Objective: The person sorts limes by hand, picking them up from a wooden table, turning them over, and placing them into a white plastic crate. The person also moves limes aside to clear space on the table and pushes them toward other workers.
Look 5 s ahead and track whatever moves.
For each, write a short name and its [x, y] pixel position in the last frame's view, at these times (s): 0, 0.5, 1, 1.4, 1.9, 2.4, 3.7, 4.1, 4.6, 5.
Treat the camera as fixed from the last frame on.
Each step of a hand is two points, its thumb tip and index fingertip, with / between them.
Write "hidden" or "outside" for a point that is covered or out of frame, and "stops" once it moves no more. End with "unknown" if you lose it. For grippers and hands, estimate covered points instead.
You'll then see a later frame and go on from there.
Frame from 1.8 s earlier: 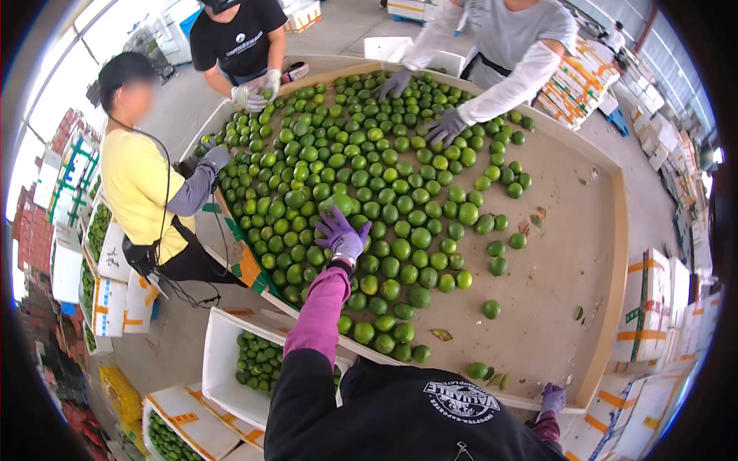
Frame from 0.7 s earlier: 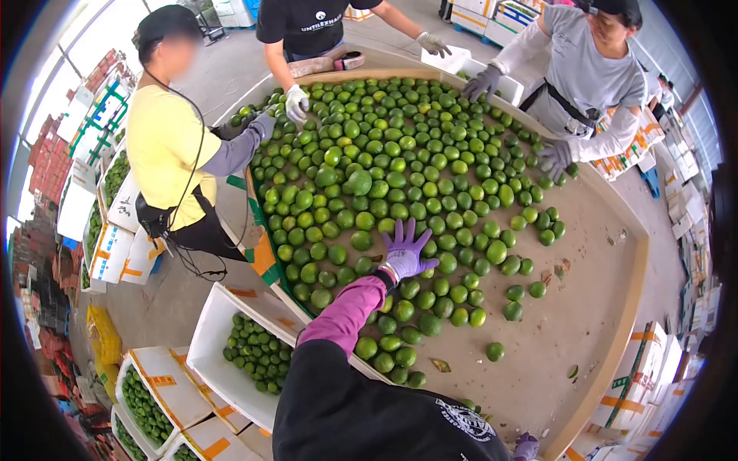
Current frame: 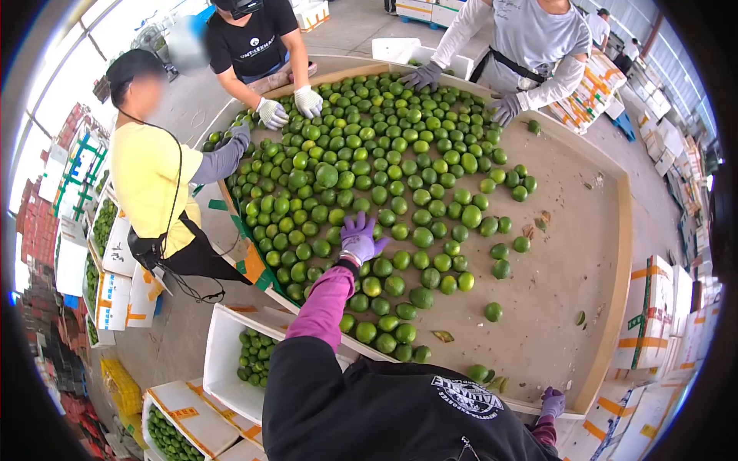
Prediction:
left hand: [387, 243]/[373, 216] [370, 269]/[350, 238] [365, 223]/[328, 207] [360, 199]/[328, 187] [371, 251]/[356, 227] [409, 315]/[395, 271] [428, 312]/[429, 274] [393, 270]/[386, 242] unknown

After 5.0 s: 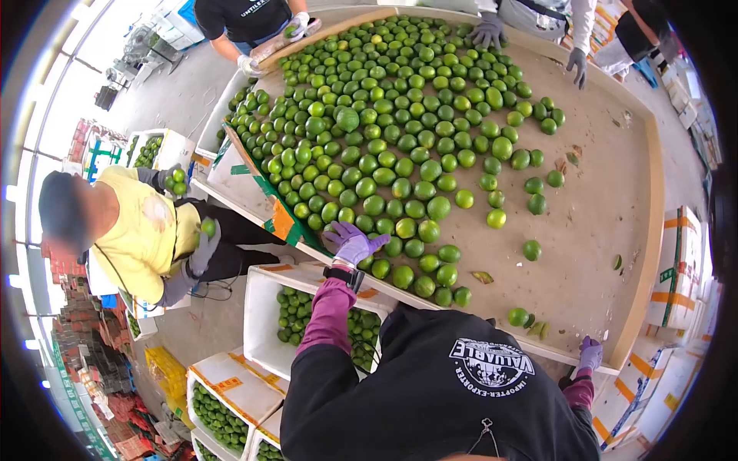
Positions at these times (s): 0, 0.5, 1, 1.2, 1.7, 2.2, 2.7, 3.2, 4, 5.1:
left hand: [388, 237]/[341, 221] [385, 177]/[343, 175] [378, 186]/[373, 167] [327, 200]/[320, 190] [315, 199]/[310, 182] [323, 196]/[319, 185] [350, 207]/[336, 195] [347, 238]/[339, 230] [335, 235]/[342, 245] [311, 241]/[314, 252]

